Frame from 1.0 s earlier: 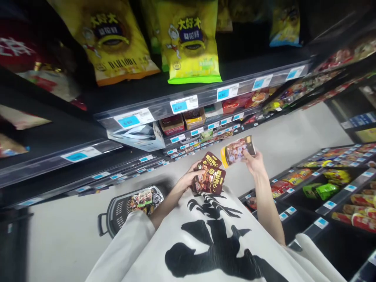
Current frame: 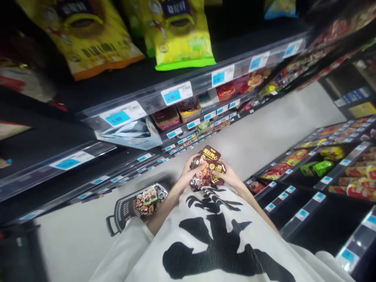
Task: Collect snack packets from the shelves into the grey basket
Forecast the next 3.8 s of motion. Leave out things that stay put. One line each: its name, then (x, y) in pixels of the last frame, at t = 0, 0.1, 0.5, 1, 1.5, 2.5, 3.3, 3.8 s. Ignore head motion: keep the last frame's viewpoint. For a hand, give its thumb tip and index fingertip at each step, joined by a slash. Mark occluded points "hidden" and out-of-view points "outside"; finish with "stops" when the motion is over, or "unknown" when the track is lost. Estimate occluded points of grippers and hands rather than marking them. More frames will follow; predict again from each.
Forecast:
stack of dark brown snack packets: (207, 168) (210, 170) (222, 176) (227, 185) (226, 187) (225, 183) (226, 179) (230, 175)
left hand: (204, 166)/(199, 154) (207, 165)/(203, 152) (219, 168)/(221, 159) (227, 179)/(234, 170) (227, 196)/(234, 185) (213, 196)/(224, 190) (218, 191)/(225, 179) (216, 186)/(222, 175)
right hand: (212, 171)/(212, 161) (213, 173)/(215, 162) (223, 179)/(223, 168) (246, 174)/(225, 174) (228, 179)/(222, 174) (228, 186)/(227, 176) (227, 180)/(223, 173) (238, 179)/(237, 168)

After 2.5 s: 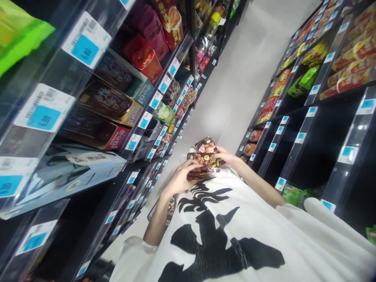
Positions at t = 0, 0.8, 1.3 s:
stack of dark brown snack packets: (205, 159) (205, 154) (206, 149)
left hand: (199, 178)/(205, 167) (203, 169)/(204, 155) (198, 167)/(200, 152)
right hand: (210, 159)/(206, 150) (206, 154)/(201, 150) (213, 149)/(210, 137)

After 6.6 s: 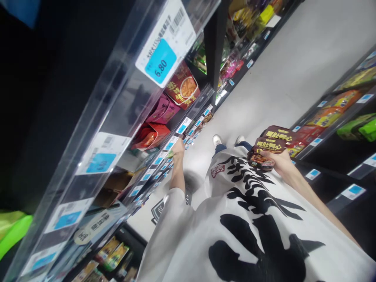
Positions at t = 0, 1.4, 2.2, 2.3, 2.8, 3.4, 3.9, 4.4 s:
stack of dark brown snack packets: (269, 147) (218, 168) (231, 182) (228, 179) (220, 166) (215, 167) (223, 171) (216, 179)
white cardboard display box: hidden (209, 149) (213, 151) (213, 151) (212, 151) (213, 156) (207, 150) (202, 152)
left hand: (183, 140)/(182, 138) (235, 184)/(238, 178) (238, 185)/(239, 183) unknown
right hand: (259, 151)/(267, 140) (216, 181)/(212, 169) (253, 196)/(226, 190) (246, 180)/(227, 185) (211, 174)/(202, 164) (213, 146)/(200, 147) (213, 141)/(199, 139) (202, 141)/(195, 140)

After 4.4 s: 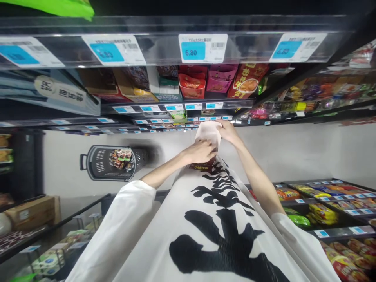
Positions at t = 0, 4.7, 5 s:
left hand: (217, 154)/(214, 152) (104, 206)/(110, 202) (99, 176)/(102, 174)
right hand: (217, 127)/(211, 123) (98, 163)/(95, 160) (96, 158)/(96, 154)

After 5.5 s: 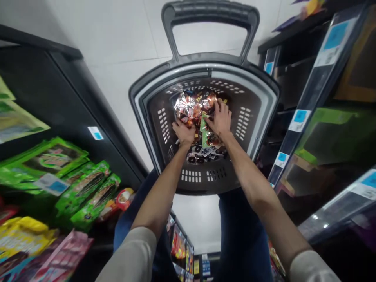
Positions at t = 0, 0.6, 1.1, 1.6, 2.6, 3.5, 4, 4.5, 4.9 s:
bunch of brown and yellow snack packets: (191, 114) (197, 118) (203, 141) (191, 144) (199, 158) (202, 159) (197, 180) (192, 203) (182, 208)
white and green snack packet: (209, 133) (209, 133) (209, 133) (200, 161) hidden hidden hidden (217, 185) (210, 183)
left hand: (193, 126)/(181, 119) (199, 115)/(196, 112) (204, 150)/(205, 145) (197, 144)/(190, 139) (196, 156)/(192, 149) (200, 173)/(199, 163) (195, 189)/(193, 180) (203, 223)/(199, 205) (192, 226)/(186, 213)
right hand: (203, 116)/(215, 100) (195, 127)/(206, 114) (201, 144)/(209, 133) (220, 143)/(227, 139) (204, 125)/(211, 122) (205, 129)/(218, 114) (220, 160)/(217, 151) (214, 158)/(212, 152) (204, 156)/(206, 150)

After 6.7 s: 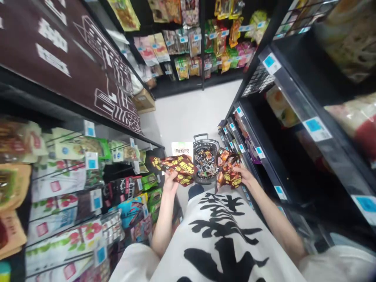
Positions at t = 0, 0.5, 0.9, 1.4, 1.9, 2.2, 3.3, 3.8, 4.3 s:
bunch of brown and yellow snack packets: (173, 168) (198, 221) (211, 276) outside outside outside outside outside outside
white and green snack packet: (182, 150) (229, 201) (240, 281) outside outside outside outside hidden hidden
left hand: (177, 171)/(173, 164) (201, 217)/(199, 206) unknown
right hand: (231, 170)/(231, 166) (200, 249)/(206, 238) outside outside outside outside outside outside outside

